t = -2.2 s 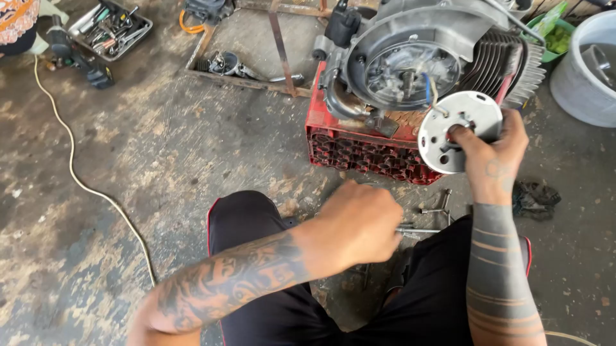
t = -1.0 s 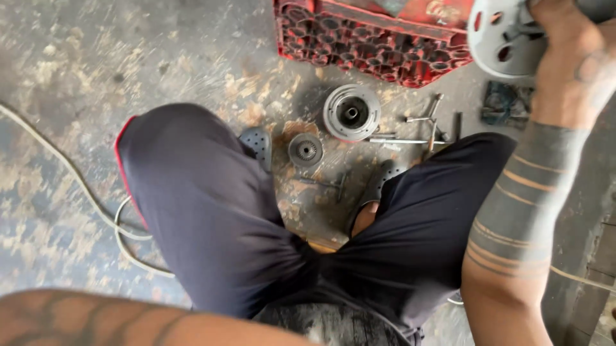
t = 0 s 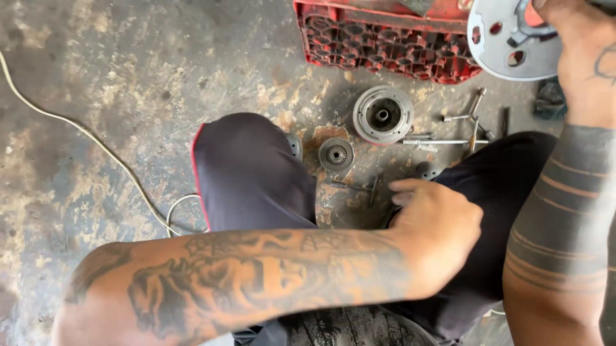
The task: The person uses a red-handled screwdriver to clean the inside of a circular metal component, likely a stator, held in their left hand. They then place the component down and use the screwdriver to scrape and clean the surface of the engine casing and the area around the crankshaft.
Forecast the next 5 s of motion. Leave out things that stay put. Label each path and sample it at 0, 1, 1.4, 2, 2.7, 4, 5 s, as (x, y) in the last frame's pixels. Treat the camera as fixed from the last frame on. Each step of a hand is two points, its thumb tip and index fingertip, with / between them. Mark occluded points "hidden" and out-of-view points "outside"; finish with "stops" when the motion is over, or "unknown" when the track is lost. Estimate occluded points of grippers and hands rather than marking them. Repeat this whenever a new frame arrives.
round metal stator plate with wires: (525, 27) outside (424, 14) (462, 13) (353, 0) (286, 18) (285, 18)
red-handled brush tool: hidden outside outside outside outside (354, 42) (351, 45)
left hand: (445, 237)/(430, 223) (271, 101)/(271, 102) (198, 116)/(198, 108) (387, 62)/(367, 44) outside outside outside
right hand: (549, 0)/(546, 12) outside (423, 22)/outside (451, 6)/outside outside (376, 64)/(387, 38) (374, 63)/(383, 58)

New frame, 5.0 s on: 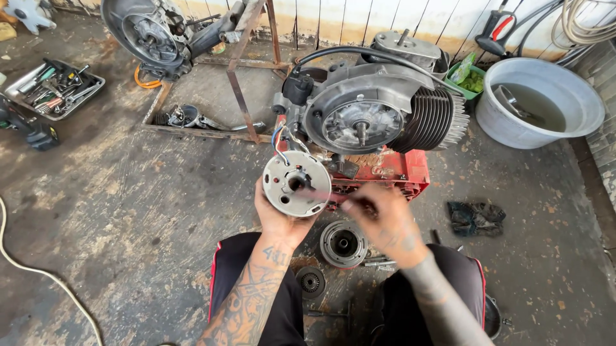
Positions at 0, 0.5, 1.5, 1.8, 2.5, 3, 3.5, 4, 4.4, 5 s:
round metal stator plate with wires: (296, 184) (307, 188) (307, 192) stops
red-handled brush tool: (334, 197) (341, 206) (342, 211) (340, 202) (333, 214) (356, 184) (349, 192) (344, 200) (333, 209) (330, 210)
left hand: (265, 168)/(291, 169) (275, 173)/(300, 173) (274, 172)/(305, 174) (273, 170)/(302, 174) (281, 173)/(303, 175) (277, 177)/(297, 177) (278, 178)/(300, 177) (276, 177)/(300, 176) (277, 173)/(303, 176) (276, 179)/(299, 181)
right hand: (347, 205)/(352, 203) (348, 213)/(349, 212) (348, 216)/(350, 214) (349, 211)/(352, 206) (348, 214)/(351, 210) (362, 203)/(367, 196) (364, 202)/(369, 198) (353, 208)/(357, 206) (349, 211)/(353, 207) (344, 216)/(351, 214)

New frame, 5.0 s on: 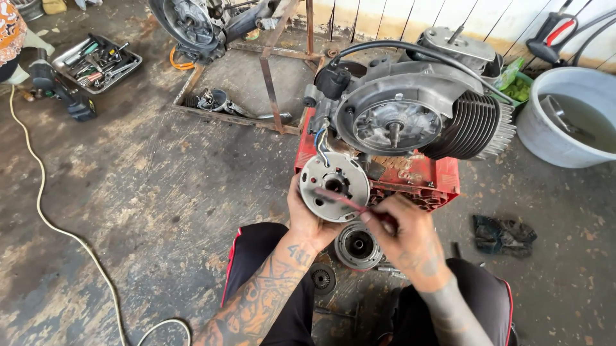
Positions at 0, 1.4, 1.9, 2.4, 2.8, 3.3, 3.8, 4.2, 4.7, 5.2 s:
round metal stator plate with wires: (334, 186) (331, 183) (343, 193) (340, 193) (337, 195) (328, 186) (321, 180) (333, 172) (340, 175) (342, 184)
red-handled brush tool: (356, 206) (387, 189) (384, 200) (390, 192) (378, 203) (378, 200) (355, 205) (362, 207) (366, 202) (379, 191)
left hand: (304, 169)/(327, 174) (303, 166)/(322, 170) (329, 174)/(345, 182) (318, 167)/(338, 176) (320, 167)/(337, 177) (300, 166)/(317, 169) (312, 166)/(323, 149) (345, 177)/(321, 148) (332, 170)/(337, 149) (311, 162)/(333, 164)
right hand: (370, 214)/(377, 212) (397, 206)/(403, 204) (395, 207)/(398, 207) (402, 199)/(410, 195) (395, 205)/(399, 203) (389, 207)/(396, 205) (367, 217)/(371, 219) (375, 218)/(377, 229) (378, 221)/(384, 224) (381, 204)/(392, 200)

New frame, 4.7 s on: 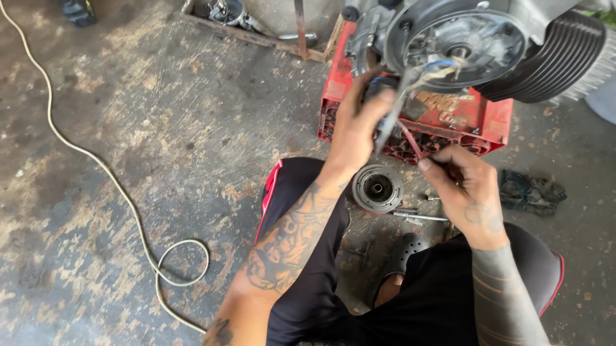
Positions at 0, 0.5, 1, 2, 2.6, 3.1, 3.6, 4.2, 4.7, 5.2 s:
round metal stator plate with wires: (390, 109) (394, 120) (394, 123) (413, 139) (407, 134) (378, 109) (388, 127) (410, 139) (377, 116) (381, 121)
red-handled brush tool: (413, 144) (438, 132) (436, 133) (423, 152) (414, 155) (409, 155) (423, 149) (430, 154) (422, 153) (450, 134)
left hand: (384, 101)/(389, 75) (359, 88)/(386, 93) (360, 92)/(378, 101) (388, 107)/(418, 128) (390, 99)/(412, 116) (341, 89)/(360, 90) (385, 110)/(398, 87) (409, 134)/(423, 96) (345, 98)/(363, 101) (351, 103)/(366, 108)
right hand: (426, 168)/(431, 172) (437, 149)/(452, 145) (440, 151)/(453, 146) (434, 163)/(446, 159) (425, 163)/(431, 163) (424, 168)/(429, 165) (435, 158)/(442, 154) (443, 166)/(448, 165) (446, 160)/(446, 165) (457, 152)/(463, 149)

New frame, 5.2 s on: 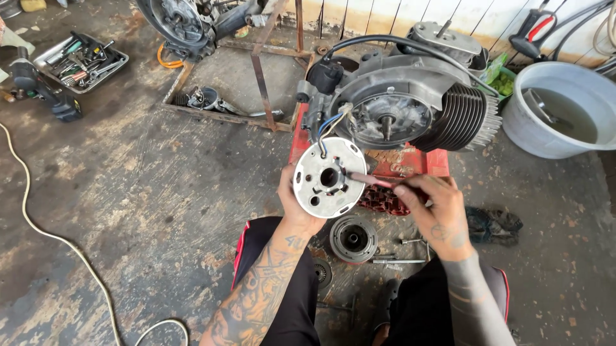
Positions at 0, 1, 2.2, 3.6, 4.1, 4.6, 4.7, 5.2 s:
round metal stator plate with wires: (329, 178) (351, 196) (329, 178) (326, 174) (328, 179) (334, 188) stops
red-handled brush tool: (384, 184) (394, 180) (383, 204) (356, 217) (388, 178) (361, 201) (380, 183) (357, 197)
left hand: (303, 166)/(316, 169) (328, 169)/(340, 177) (303, 159)/(321, 161) (291, 163)/(306, 161) (296, 165)/(315, 164) (305, 167)/(319, 172) (309, 166)/(319, 173) (310, 163)/(321, 174)
right hand: (391, 197)/(397, 195) (405, 185)/(411, 185) (395, 201)/(398, 202) (376, 215)/(384, 212) (394, 188)/(400, 187) (376, 199)/(385, 196) (387, 189)/(393, 186) (371, 195)/(381, 193)

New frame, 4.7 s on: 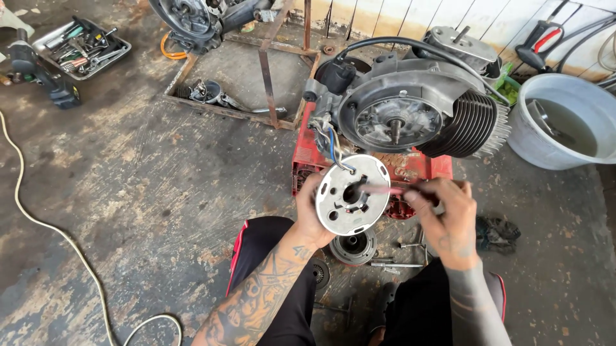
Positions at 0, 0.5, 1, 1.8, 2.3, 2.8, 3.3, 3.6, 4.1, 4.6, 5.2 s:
round metal stator plate with wires: (352, 194) (351, 193) (348, 187) (334, 185) (328, 187) (340, 196) (358, 208) (370, 230) (373, 225) (343, 182) (349, 190)
red-handled brush tool: (395, 190) (370, 203) (378, 198) (373, 215) (376, 213) (388, 211) (398, 199) (410, 212) (422, 202) (375, 216) (363, 195)
left hand: (325, 169)/(335, 177) (328, 166)/(337, 178) (318, 161)/(338, 167) (298, 163)/(323, 159) (295, 162)/(323, 157) (300, 172)/(338, 166) (327, 179)/(360, 184) (354, 203)/(390, 210) (359, 194)/(377, 204) (309, 164)/(338, 157) (320, 171)/(349, 175)
right hand: (402, 197)/(407, 194) (386, 202)/(395, 200) (384, 207)/(393, 206) (385, 216)/(395, 215) (387, 218)/(397, 216) (407, 215)/(416, 207) (416, 207)/(423, 201) (420, 216)/(428, 205) (434, 201)/(436, 196) (391, 216)/(388, 220) (379, 206)/(374, 203)

